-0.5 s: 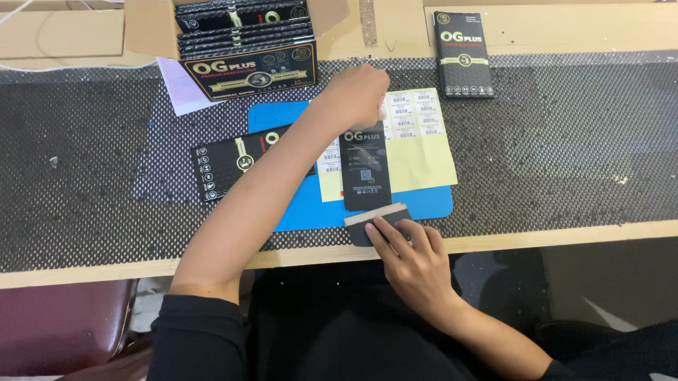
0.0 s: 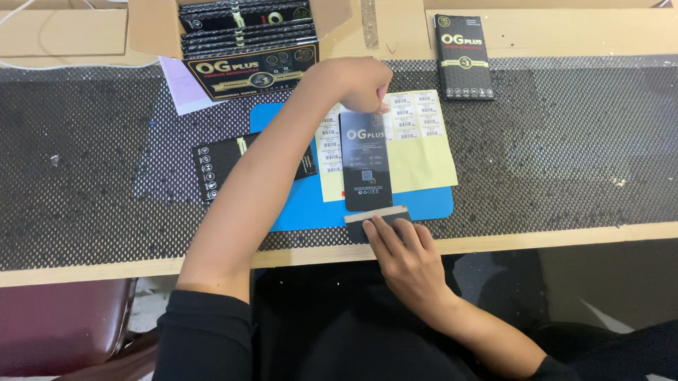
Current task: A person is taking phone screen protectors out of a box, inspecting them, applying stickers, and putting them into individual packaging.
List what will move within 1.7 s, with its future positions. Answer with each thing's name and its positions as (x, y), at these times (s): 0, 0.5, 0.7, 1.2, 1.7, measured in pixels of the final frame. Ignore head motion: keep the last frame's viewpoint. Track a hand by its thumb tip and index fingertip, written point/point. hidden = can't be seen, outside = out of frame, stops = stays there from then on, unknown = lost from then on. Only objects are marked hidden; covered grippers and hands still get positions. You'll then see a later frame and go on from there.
left hand: (387, 110)/(364, 91) (388, 107)/(363, 115) stops
right hand: (379, 234)/(370, 222) (380, 236)/(367, 221) (380, 236)/(368, 221) (379, 234)/(367, 220) (397, 226)/(372, 213)

